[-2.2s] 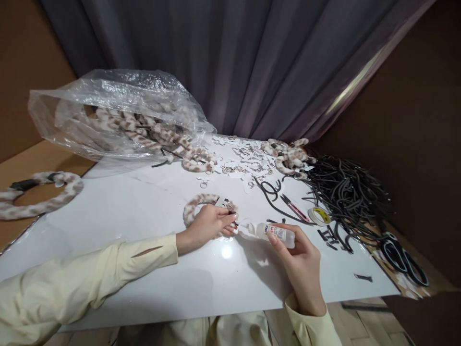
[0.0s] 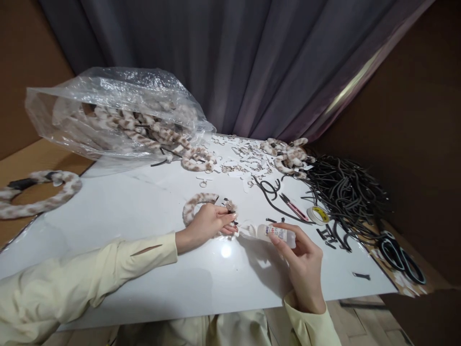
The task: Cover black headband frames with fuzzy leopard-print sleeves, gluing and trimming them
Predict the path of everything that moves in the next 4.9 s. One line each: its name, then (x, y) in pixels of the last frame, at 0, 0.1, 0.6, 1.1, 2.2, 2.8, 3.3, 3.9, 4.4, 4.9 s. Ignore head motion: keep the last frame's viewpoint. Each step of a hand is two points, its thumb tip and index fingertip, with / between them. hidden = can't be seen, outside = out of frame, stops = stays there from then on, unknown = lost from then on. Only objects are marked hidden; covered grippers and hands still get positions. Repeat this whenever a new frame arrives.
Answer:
translucent glue bottle: (272, 234) (273, 233) (270, 233) (271, 232) (275, 231) (274, 237) (263, 243) (254, 249) (255, 247) (302, 231)
right hand: (271, 233)/(273, 230) (271, 232)/(273, 229) (268, 233)/(270, 230) (270, 233)/(272, 230) (267, 236)/(256, 235) (266, 239)/(257, 233) (250, 247)/(242, 235) (249, 254)/(244, 235) (249, 252)/(240, 236) (299, 233)/(293, 229)

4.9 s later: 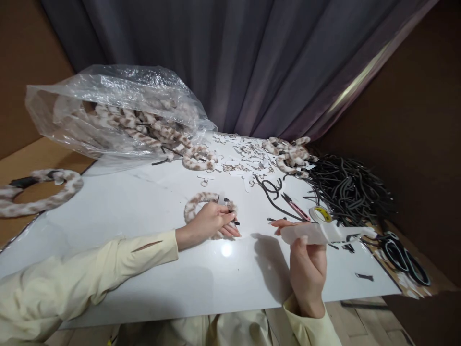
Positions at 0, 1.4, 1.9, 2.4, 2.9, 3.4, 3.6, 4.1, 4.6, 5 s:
fuzzy leopard-print headband: (208, 206) (210, 206) (214, 207) (226, 209) (223, 197) (226, 210) (231, 223) (240, 228) (239, 224) (231, 213)
translucent glue bottle: hidden (298, 255) (344, 190) (338, 186) (341, 189) stops
red-handled thread snips: (295, 208) (295, 208) (295, 208) (295, 208) (296, 195) (315, 220) (293, 240) (269, 249) (266, 247) (262, 243)
left hand: (244, 215)/(237, 225) (246, 216)/(238, 226) (249, 220)/(238, 227) (250, 214)/(243, 221) (260, 219)/(243, 227) (257, 221)/(241, 225) (255, 211)/(250, 222) (257, 216)/(253, 231) (263, 222)/(257, 234) (257, 219)/(249, 233)
right hand: (302, 233)/(295, 230) (264, 256)/(255, 238) (312, 187)/(313, 188) (313, 190)/(318, 195) (300, 198)/(295, 203) (316, 212)/(309, 211) (288, 233)/(287, 241) (262, 259)/(266, 261) (262, 254)/(265, 261) (262, 249)/(269, 262)

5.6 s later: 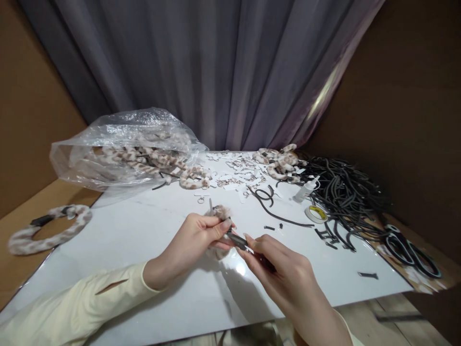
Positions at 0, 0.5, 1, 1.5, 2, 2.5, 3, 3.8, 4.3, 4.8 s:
fuzzy leopard-print headband: (219, 229) (217, 217) (217, 219) (215, 219) (209, 211) (212, 216) (210, 219) (210, 214) stops
red-handled thread snips: (246, 247) (244, 239) (243, 238) (238, 236) (229, 228) (239, 231) (231, 229) (238, 224) (234, 224) (233, 225)
left hand: (238, 221)/(242, 233) (235, 213)/(240, 225) (233, 211)/(237, 222) (231, 212)/(234, 227) (228, 203)/(229, 214) (230, 205)/(231, 218) (227, 206)/(229, 217) (225, 199)/(226, 210) stops
right hand: (247, 252)/(245, 252) (245, 243)/(244, 250) (243, 241)/(249, 255) (240, 242)/(238, 250) (229, 234)/(229, 239) (236, 234)/(241, 241) (231, 230)/(230, 239) (232, 227)/(234, 234) (231, 227)/(237, 242) (232, 228)/(238, 245)

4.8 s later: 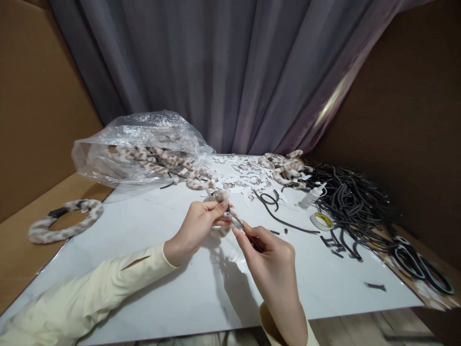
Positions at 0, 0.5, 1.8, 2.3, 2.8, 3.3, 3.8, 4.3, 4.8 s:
fuzzy leopard-print headband: (219, 212) (219, 212) (218, 213) (218, 211) (218, 213) (213, 204) (219, 208) (219, 209) (216, 201)
red-handled thread snips: (241, 226) (237, 227) (239, 227) (246, 228) (242, 223) (230, 210) (237, 215) (238, 216) (233, 211)
left hand: (235, 200)/(237, 212) (236, 202)/(237, 215) (236, 202)/(236, 217) (236, 201)/(235, 214) (237, 203)/(235, 216) (230, 191)/(230, 203) (233, 192)/(234, 204) (234, 192)/(236, 205) (231, 191)/(233, 202)
right hand: (240, 229)/(245, 246) (238, 229)/(243, 250) (239, 230)/(244, 247) (245, 231)/(249, 242) (240, 227)/(245, 240) (230, 216)/(230, 225) (236, 219)/(241, 232) (238, 220)/(241, 229) (231, 217)/(232, 228)

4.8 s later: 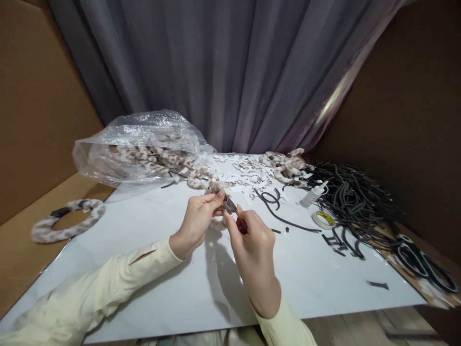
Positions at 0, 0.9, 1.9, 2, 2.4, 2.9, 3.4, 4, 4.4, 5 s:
fuzzy leopard-print headband: (216, 200) (213, 197) (223, 201) (223, 201) (223, 202) (222, 206) (223, 214) (225, 216) (225, 216) (220, 221)
red-handled thread snips: (233, 210) (226, 202) (240, 205) (240, 205) (241, 208) (235, 209) (251, 213) (252, 218) (249, 218) (269, 223)
left hand: (231, 190)/(233, 201) (225, 182)/(229, 197) (230, 182)/(233, 195) (231, 182)/(233, 195) (231, 182)/(233, 196) (234, 191)/(236, 202) (235, 189)/(238, 201) (239, 195)/(244, 207) (240, 198)/(243, 208) (243, 208)/(238, 219)
right hand: (232, 215)/(233, 227) (227, 207)/(223, 211) (236, 210)/(242, 220) (236, 210)/(242, 220) (237, 213)/(242, 223) (238, 212)/(235, 222) (247, 216)/(252, 225) (250, 221)/(255, 229) (248, 222)/(253, 232) (263, 226)/(269, 231)

